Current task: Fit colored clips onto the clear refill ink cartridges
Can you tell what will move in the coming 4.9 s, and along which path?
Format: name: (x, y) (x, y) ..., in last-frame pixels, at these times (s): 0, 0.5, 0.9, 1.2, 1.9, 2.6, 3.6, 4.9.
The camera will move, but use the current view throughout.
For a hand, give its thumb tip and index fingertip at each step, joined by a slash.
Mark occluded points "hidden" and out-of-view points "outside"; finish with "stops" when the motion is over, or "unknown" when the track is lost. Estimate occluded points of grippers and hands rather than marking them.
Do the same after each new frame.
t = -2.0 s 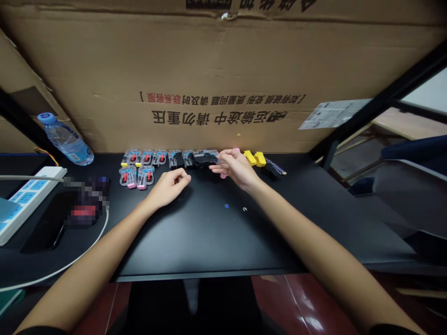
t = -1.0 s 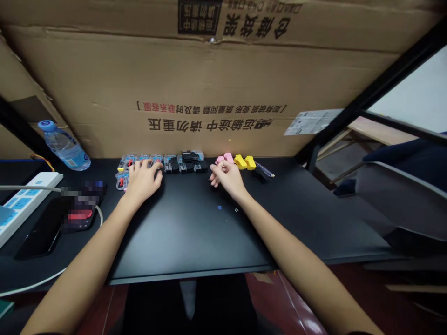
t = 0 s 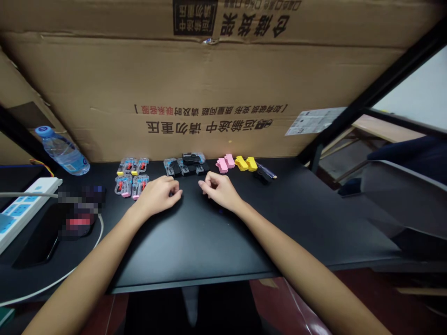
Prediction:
clear cartridge with red and blue parts: (166, 173) (175, 179) (181, 183) (183, 190) (187, 199) (180, 197) stops
black plastic clip: (263, 176) (263, 176) (263, 176) (263, 176) (263, 176) (253, 178) (209, 197) (205, 194)
left hand: (179, 190)/(174, 195) (179, 189)/(179, 192) (183, 192)/(184, 195) (182, 186)/(184, 185) (185, 194)/(191, 194) (179, 193)/(188, 195) unknown
right hand: (198, 182)/(210, 188) (198, 184)/(198, 180) (195, 183)/(192, 179) (204, 176)/(201, 175) (213, 179)/(211, 179) (252, 185)/(254, 181) (211, 183)/(209, 182) (201, 186)/(199, 185)

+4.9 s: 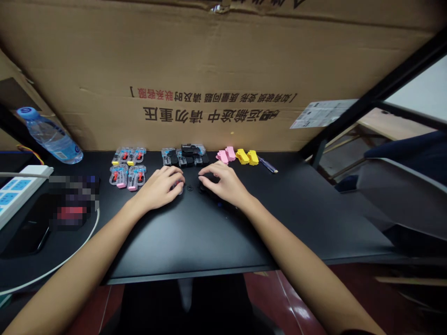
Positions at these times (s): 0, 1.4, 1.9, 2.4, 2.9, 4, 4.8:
black plastic clip: (204, 186) (199, 176) (195, 180) (194, 180) (189, 181) (196, 183) (198, 183)
small black ring cap: (190, 188) (189, 178) (189, 176) (190, 176) hidden hidden hidden
left hand: (182, 184)/(185, 184) (190, 179)/(190, 178) (189, 177)/(189, 173) (192, 179)/(189, 174) (188, 176)/(187, 173) (193, 184)/(194, 179) (194, 185)/(195, 180)
right hand: (200, 178)/(198, 177) (199, 182)/(206, 180) (194, 177)/(201, 178) (193, 179)/(199, 177) (209, 167)/(209, 167) (202, 181)/(198, 180) (200, 179)/(196, 178)

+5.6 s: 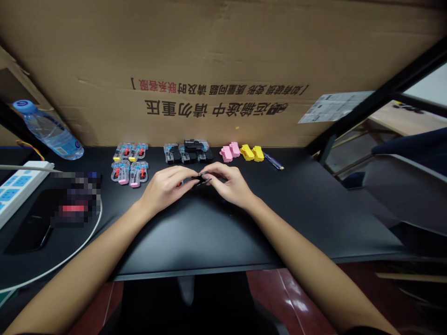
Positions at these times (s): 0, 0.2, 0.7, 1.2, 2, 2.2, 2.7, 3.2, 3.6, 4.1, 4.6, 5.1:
black plastic clip: (202, 180) (201, 179) (199, 181) (203, 181) (204, 177) (202, 179) (201, 178) (200, 178) (201, 179) (191, 174) (187, 172) (189, 178)
small black ring cap: (209, 177) (209, 177) (209, 177) (209, 177) (209, 177) (209, 177) (209, 177) (209, 177) (209, 177) (209, 177) (205, 179) (200, 174)
left hand: (197, 182)/(199, 177) (196, 182)/(198, 177) (196, 182)/(198, 179) (197, 183)/(202, 176) (200, 181)/(202, 173) (200, 177)/(200, 169) (196, 174)/(204, 169) (196, 174)/(204, 171) (197, 178)/(199, 170) (191, 168)/(188, 162) (186, 166)/(184, 162) (192, 175)/(182, 160)
right hand: (204, 176)/(200, 175) (205, 175)/(199, 175) (203, 177)/(198, 177) (207, 175)/(200, 175) (207, 171)/(205, 171) (207, 171)/(205, 171) (208, 171)/(204, 171) (205, 171)/(203, 171) (203, 173)/(200, 171) (214, 164)/(211, 165) (208, 178)/(203, 179) (203, 172)/(202, 176)

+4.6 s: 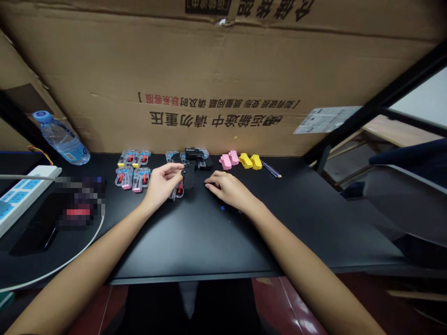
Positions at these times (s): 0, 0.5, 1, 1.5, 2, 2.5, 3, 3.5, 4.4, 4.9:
black plastic clip: (188, 178) (190, 183) (189, 188) (193, 192) (193, 194) (192, 195) (192, 195) (193, 191) (195, 179) (194, 179)
small black ring cap: (205, 184) (200, 179) (192, 184) (193, 185) hidden hidden hidden hidden hidden hidden
left hand: (187, 172)/(185, 168) (192, 180)/(183, 166) (191, 180)/(188, 169) (193, 186)/(194, 173) (193, 186)/(194, 175) (193, 188)/(194, 176) (193, 188)/(194, 176) (193, 183)/(193, 173) (197, 188)/(195, 173) (196, 187)/(194, 173)
right hand: (208, 184)/(203, 184) (203, 178)/(202, 182) (196, 187)/(194, 187) (196, 186)/(194, 187) (196, 185)/(193, 185) (195, 186)/(192, 185) (195, 187)/(192, 185) (197, 185)/(193, 182) (200, 183)/(202, 186) (201, 181)/(202, 184)

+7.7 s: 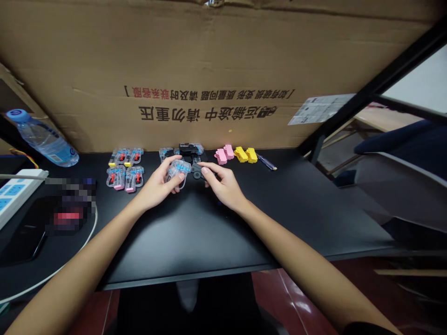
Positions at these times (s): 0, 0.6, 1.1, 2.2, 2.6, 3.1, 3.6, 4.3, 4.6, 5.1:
black plastic clip: (199, 172) (199, 175) (198, 176) (199, 178) (199, 179) (198, 180) (197, 180) (196, 182) stops
left hand: (186, 174)/(183, 158) (189, 177)/(186, 161) (192, 179)/(189, 164) (189, 178)/(187, 165) (190, 179)/(188, 166) stops
right hand: (200, 169)/(194, 166) (198, 171)/(191, 169) (195, 177)/(189, 167) (194, 183)/(189, 168) (194, 184)/(187, 169) (193, 185)/(186, 166) (193, 187)/(186, 163) (193, 189)/(184, 165) stops

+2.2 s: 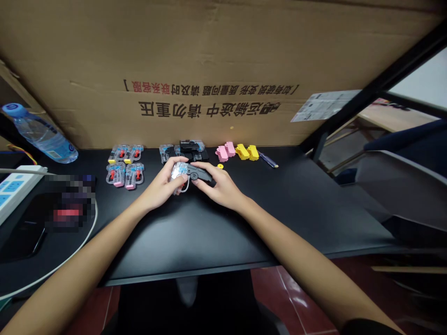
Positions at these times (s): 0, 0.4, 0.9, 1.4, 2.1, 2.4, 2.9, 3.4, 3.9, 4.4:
clear cartridge with red and blue parts: (181, 175) (182, 175) (182, 176) (181, 175) (181, 177) (181, 177) (182, 177) (182, 178) (183, 174) (190, 164)
left hand: (190, 175)/(187, 162) (191, 176)/(188, 163) (190, 176)/(188, 163) (189, 176)/(187, 163) (187, 176)/(189, 164) (186, 178)/(189, 166) (184, 178)/(188, 166) (184, 179)/(188, 168) (176, 161)/(187, 162) (193, 174)/(191, 172)
right hand: (194, 180)/(190, 165) (195, 181)/(188, 166) (194, 182)/(186, 163) (193, 185)/(186, 160) (194, 186)/(185, 162) (194, 187)/(184, 164) (193, 188)/(184, 164) (193, 189)/(183, 164) (195, 177)/(187, 164) (201, 164)/(200, 183)

